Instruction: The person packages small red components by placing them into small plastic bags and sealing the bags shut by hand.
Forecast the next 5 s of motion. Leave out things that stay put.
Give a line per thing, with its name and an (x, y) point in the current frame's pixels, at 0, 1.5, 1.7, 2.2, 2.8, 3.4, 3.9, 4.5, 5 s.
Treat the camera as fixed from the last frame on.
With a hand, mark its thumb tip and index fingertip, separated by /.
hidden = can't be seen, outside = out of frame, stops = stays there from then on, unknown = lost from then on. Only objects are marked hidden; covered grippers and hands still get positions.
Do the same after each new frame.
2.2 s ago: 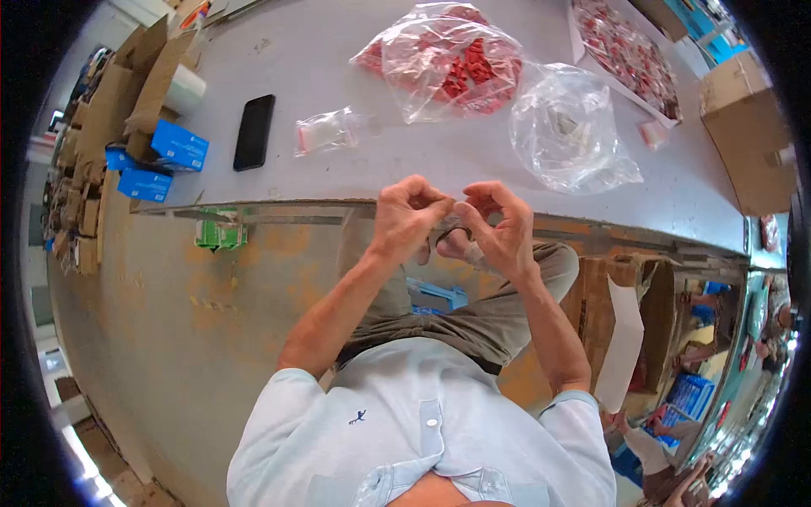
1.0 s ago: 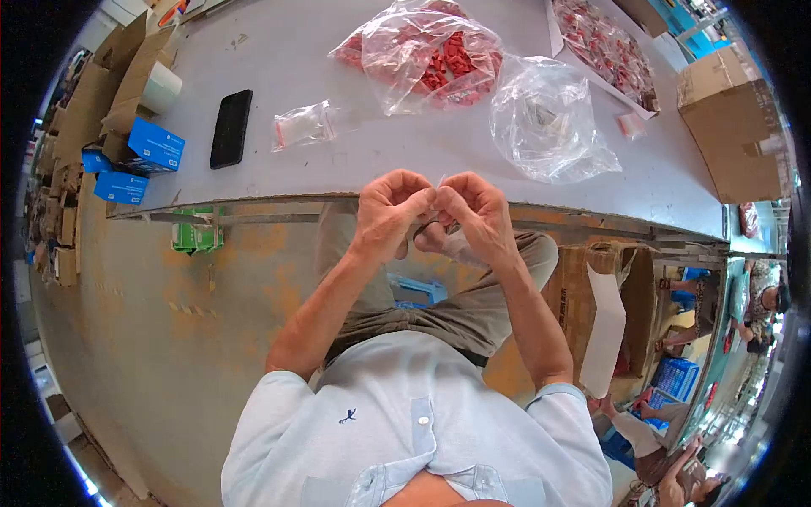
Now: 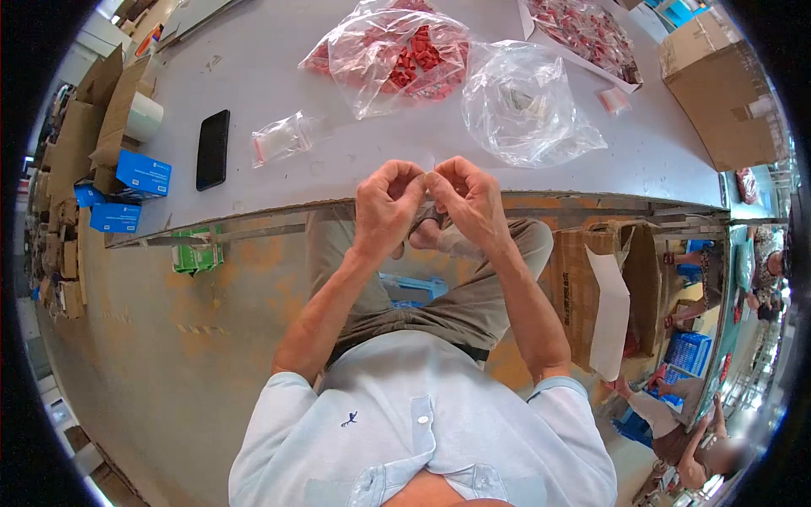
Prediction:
small clear zip bag: (426, 188) (446, 159) (442, 151) (434, 146) (440, 126) (426, 129) (421, 127) (415, 124) (427, 137)
small metal part: hidden hidden hidden hidden (492, 100) (430, 125) hidden hidden hidden
left hand: (421, 177)/(421, 176) (438, 170)/(441, 162) (431, 161)/(435, 152) (425, 157)/(427, 149) (434, 134)/(436, 130) (422, 136)/(423, 129) (404, 135)/(410, 128) (392, 129)/(398, 126) (412, 142)/(417, 137)
right hand: (437, 175)/(434, 177) (536, 97)/(531, 95) (524, 101)/(526, 96) (522, 106)/(524, 101) (498, 91)/(488, 91) (433, 118)/(428, 113) (474, 111)/(465, 99) (531, 91)/(526, 85) (517, 96)/(519, 94)

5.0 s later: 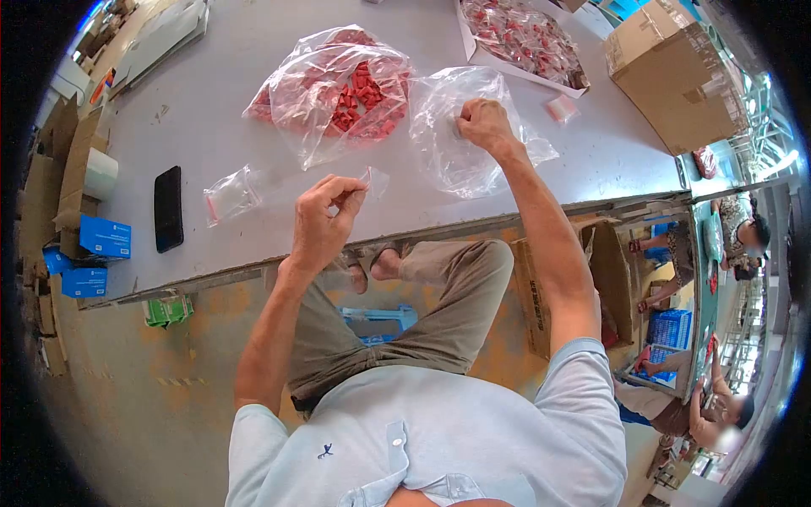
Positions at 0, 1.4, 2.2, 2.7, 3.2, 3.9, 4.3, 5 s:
small clear zip bag: (373, 184) (368, 180) (328, 179) (323, 178) (330, 183) (325, 175) (323, 174) (324, 191)
left hand: (359, 191)/(363, 185) (359, 200)/(365, 183) (324, 190)/(325, 184) (318, 194)/(319, 182) (323, 201)/(327, 184) (322, 188)/(324, 178) (317, 187)/(319, 178) (309, 184)/(307, 172)
right hand: (462, 122)/(464, 120) (381, 180)/(391, 170) (344, 110)/(345, 104) (333, 121)/(333, 116) (333, 187)/(338, 177) (349, 110)/(338, 107) (322, 162)/(316, 155) (329, 173)/(329, 173)

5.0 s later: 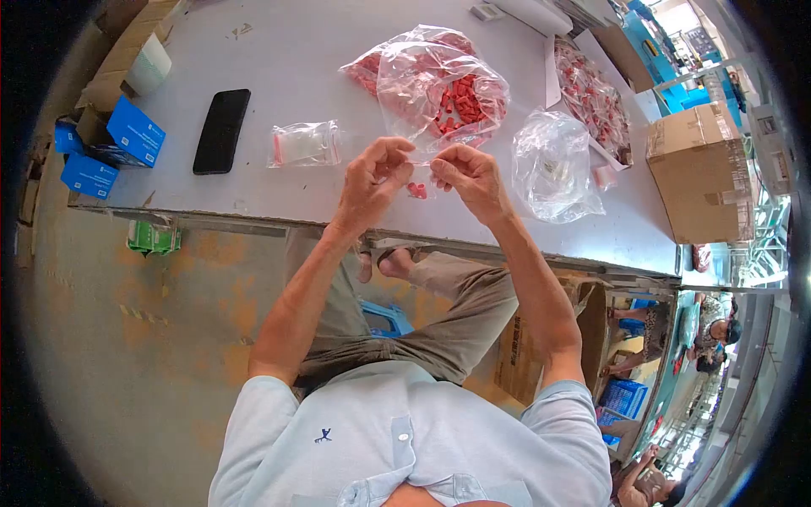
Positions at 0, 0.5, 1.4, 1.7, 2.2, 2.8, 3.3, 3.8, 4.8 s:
small clear zip bag: (421, 179) (414, 185) (438, 196) (432, 194) (428, 194) (484, 171) hidden hidden hidden
left hand: (409, 167)/(411, 155) (412, 177)/(413, 173) (420, 189)/(426, 186) (422, 185)/(425, 174) (416, 184)/(416, 179) (421, 183)/(424, 176) (413, 202)/(411, 198) (331, 199)/(326, 179) (344, 193)/(355, 183)
right hand: (434, 165)/(431, 164) (426, 178)/(423, 176) (458, 201)/(458, 197) (445, 194)/(446, 193) (444, 190)/(442, 186) (506, 173)/(502, 166) (499, 166)/(493, 162) (356, 173)/(355, 152) (391, 233)/(389, 194)

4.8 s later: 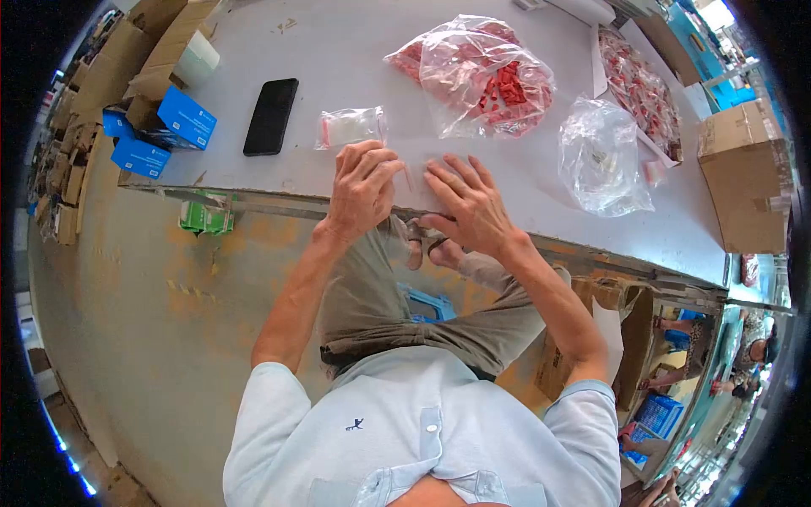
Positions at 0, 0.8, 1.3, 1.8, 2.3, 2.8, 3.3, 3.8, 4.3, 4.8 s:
small clear zip bag: (402, 175) (459, 204) (453, 186) (471, 192) (480, 200) hidden hidden hidden (473, 264) (491, 217)
left hand: (387, 174)/(398, 165) (445, 210)/(448, 203) (452, 199)/(447, 201) (467, 206)/(458, 206) (471, 210)/(471, 208) (465, 203)/(466, 200) (459, 212)/(455, 207) (466, 254)/(466, 250) (465, 276)/(461, 274) (479, 229)/(475, 225)
right hand: (433, 215)/(431, 176) (475, 205)/(475, 197) (466, 201)/(466, 195) (483, 200)/(475, 200) (487, 204)/(479, 207) (476, 201)/(475, 208) (478, 204)/(477, 211) (477, 243)/(484, 245) (476, 274)/(471, 276) (498, 223)/(498, 221)

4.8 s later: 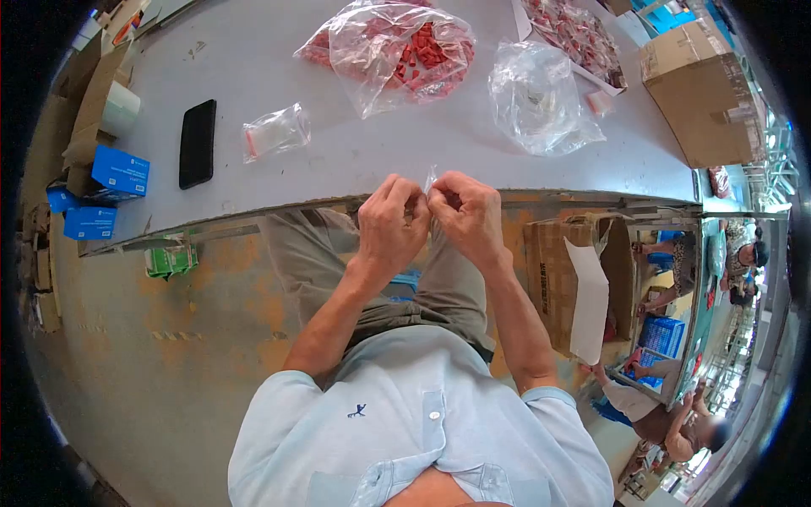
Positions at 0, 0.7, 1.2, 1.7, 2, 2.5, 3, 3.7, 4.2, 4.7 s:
small clear zip bag: (430, 184) (427, 171) (428, 156) (412, 140) (390, 129) (397, 130) (396, 137) (394, 133) (392, 131) (387, 132)
left hand: (420, 198)/(415, 196) (413, 178)/(413, 174) (429, 187)/(437, 173) (395, 156)/(398, 148) (381, 139)/(381, 134) (383, 142)/(383, 135) (388, 151)/(391, 141) (384, 143)/(386, 137) stops
right hand: (437, 188)/(438, 186) (444, 163)/(446, 167) (447, 169)/(445, 172) (442, 120)/(440, 121) (424, 57)/(419, 55) (408, 66)/(402, 57) (403, 131)/(403, 124) (437, 50)/(436, 45) (415, 80)/(423, 73) (392, 126)/(387, 116)

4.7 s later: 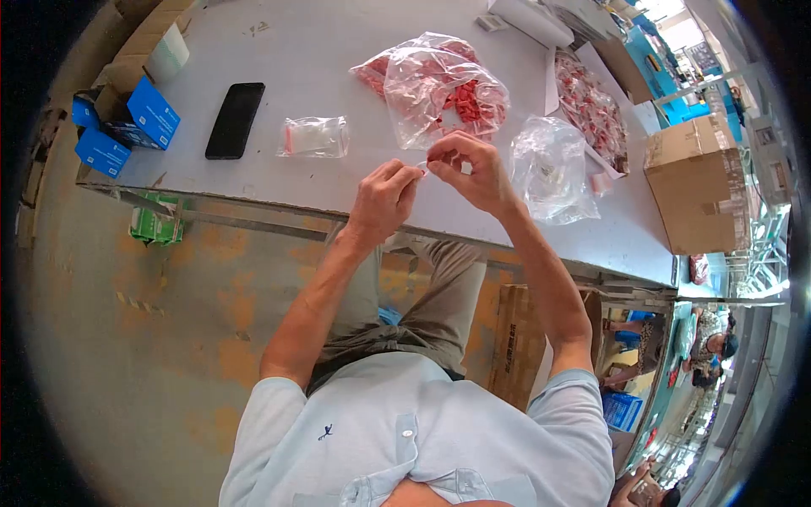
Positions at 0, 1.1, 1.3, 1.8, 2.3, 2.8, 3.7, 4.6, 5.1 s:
small clear zip bag: (423, 169) (440, 177) (432, 173) (437, 175) (498, 162) (487, 152) (489, 159) (466, 228) (465, 237)
small metal part: hidden hidden hidden hidden (524, 148) (494, 148) hidden hidden hidden
left hand: (414, 179)/(417, 174) (424, 180)/(426, 177) (414, 177)/(416, 174) (420, 178)/(422, 175) (488, 163)/(492, 163) (481, 163)/(486, 159) (474, 152)/(477, 152) (467, 219)/(462, 218) (460, 226)/(458, 226)
right hand: (432, 165)/(431, 156) (551, 168)/(549, 166) (546, 172)/(546, 169) (560, 161)/(561, 159) (529, 144)/(527, 145) (495, 152)/(495, 145) (517, 147)/(503, 145) (475, 216)/(472, 213) (476, 231)/(476, 226)

